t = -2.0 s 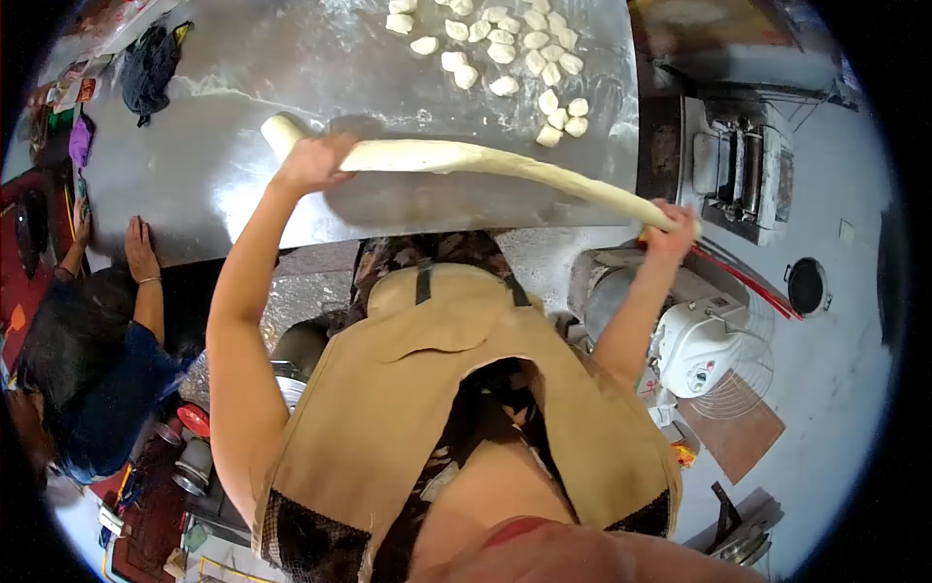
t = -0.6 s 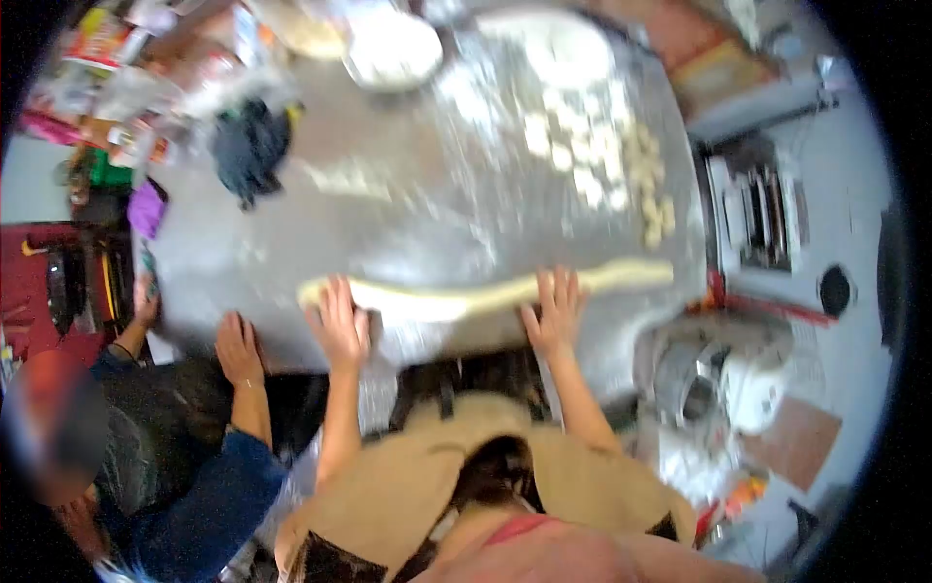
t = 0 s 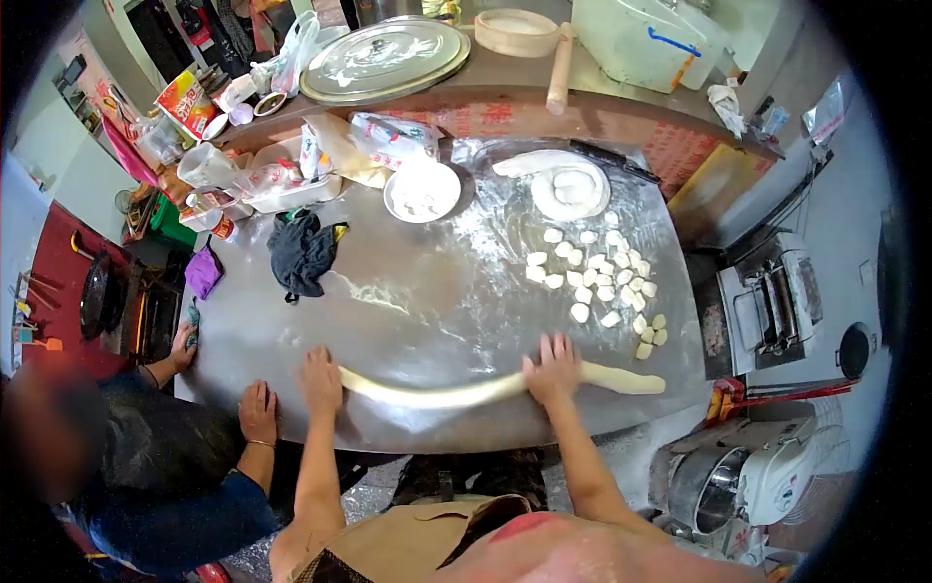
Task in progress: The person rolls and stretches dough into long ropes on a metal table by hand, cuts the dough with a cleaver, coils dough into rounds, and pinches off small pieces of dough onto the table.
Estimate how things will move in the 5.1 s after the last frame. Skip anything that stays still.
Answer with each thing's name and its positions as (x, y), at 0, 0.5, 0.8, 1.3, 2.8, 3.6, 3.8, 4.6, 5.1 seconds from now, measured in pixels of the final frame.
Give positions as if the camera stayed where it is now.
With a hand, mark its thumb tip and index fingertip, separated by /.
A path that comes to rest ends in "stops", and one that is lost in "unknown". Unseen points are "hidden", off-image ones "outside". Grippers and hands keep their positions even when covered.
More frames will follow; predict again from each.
long dough rope: (481, 394) (506, 393) (513, 363) (491, 376) (474, 361) (469, 379) (479, 381) (502, 399) (532, 386)
left hand: (334, 367)/(321, 349) (519, 399)/(510, 370) (495, 348)/(481, 321) (435, 379)/(422, 351) (550, 412)/(546, 380) (485, 387)/(474, 359) (459, 370)/(446, 345) (550, 445)/(549, 415) (591, 377)/(584, 349)
right hand: (525, 360)/(544, 336) (547, 410)/(563, 382) (566, 360)/(577, 334) (582, 392)/(594, 370) (588, 411)/(603, 386) (552, 393)/(576, 368) (568, 373)/(597, 351) (605, 405)/(623, 388) (625, 387)/(635, 366)

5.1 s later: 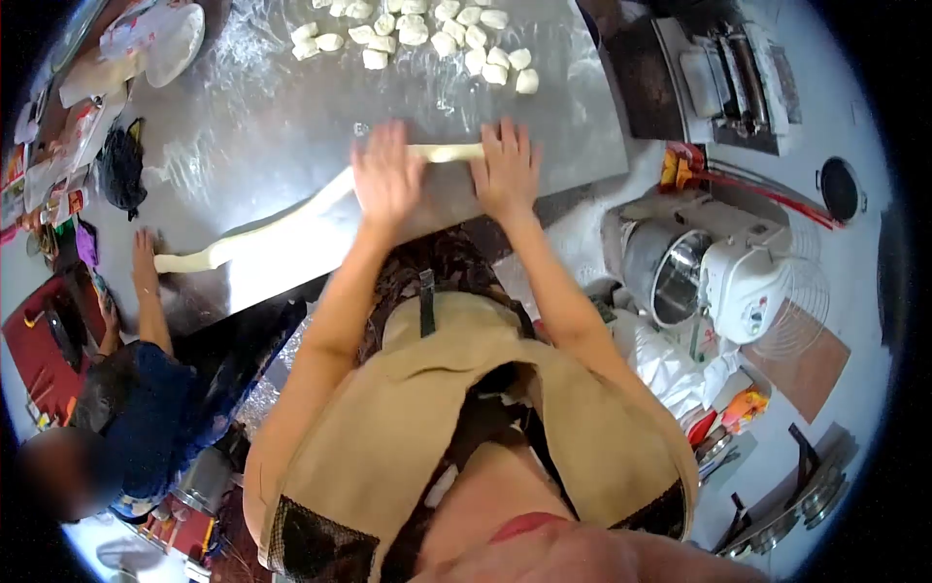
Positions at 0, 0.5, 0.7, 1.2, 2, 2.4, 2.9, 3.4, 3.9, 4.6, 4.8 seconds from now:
long dough rope: (335, 189) (313, 204) (294, 175) (252, 173) (232, 208) (265, 192) (260, 176) stops
pile of small dough pieces: (425, 32) (425, 32) (425, 32) (425, 32) (425, 32) (425, 32) (420, 21) (392, 40) (401, 36) (386, 31) (404, 45)
left hand: (417, 155)/(395, 120) (391, 206)/(372, 175) (322, 111)/(300, 90) (269, 148)/(253, 128) (224, 206)/(215, 194) (223, 207)/(212, 193) (364, 2)/outside (361, 45)/(352, 19) (364, 47)/(354, 24) (337, 37)/(330, 14) (381, 73)/(372, 44)
right hand: (475, 160)/(487, 127) (407, 209)/(413, 170) (393, 101)/(411, 67) (359, 145)/(364, 103) (172, 56)/(175, 43) outside (475, 21)/outside (401, 5)/outside (429, 16)/outside (372, 60)/(377, 24) (477, 72)/(500, 38)

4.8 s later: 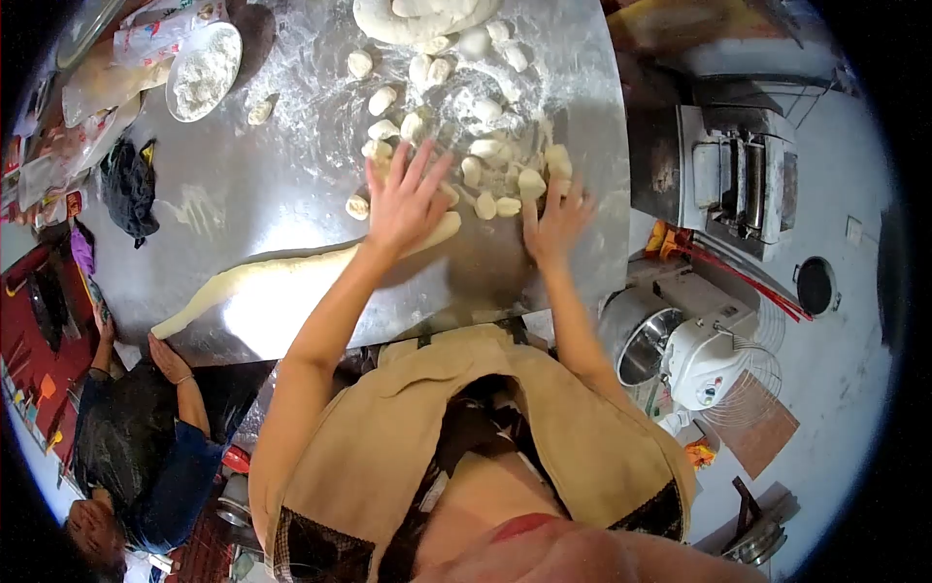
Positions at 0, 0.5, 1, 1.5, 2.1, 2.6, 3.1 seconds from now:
long dough rope: (303, 267) (303, 267) (287, 263) (272, 275) (343, 313) (374, 281) (347, 297)
pile of small dough pieces: (459, 146) (427, 148) (375, 105) (390, 112) stops
left hand: (438, 189)/(434, 153) (416, 197)/(414, 162) (347, 177)/(326, 149) (375, 226)/(350, 203) (359, 305)/(340, 291) (342, 307)/(322, 275) (334, 311)/(315, 280)
right hand: (524, 197)/(554, 170) (482, 155)/(500, 115) (403, 128)/(412, 86) (435, 183)/(461, 157) (608, 234)/(596, 259) (603, 205)/(604, 211) (353, 314)/(355, 277)

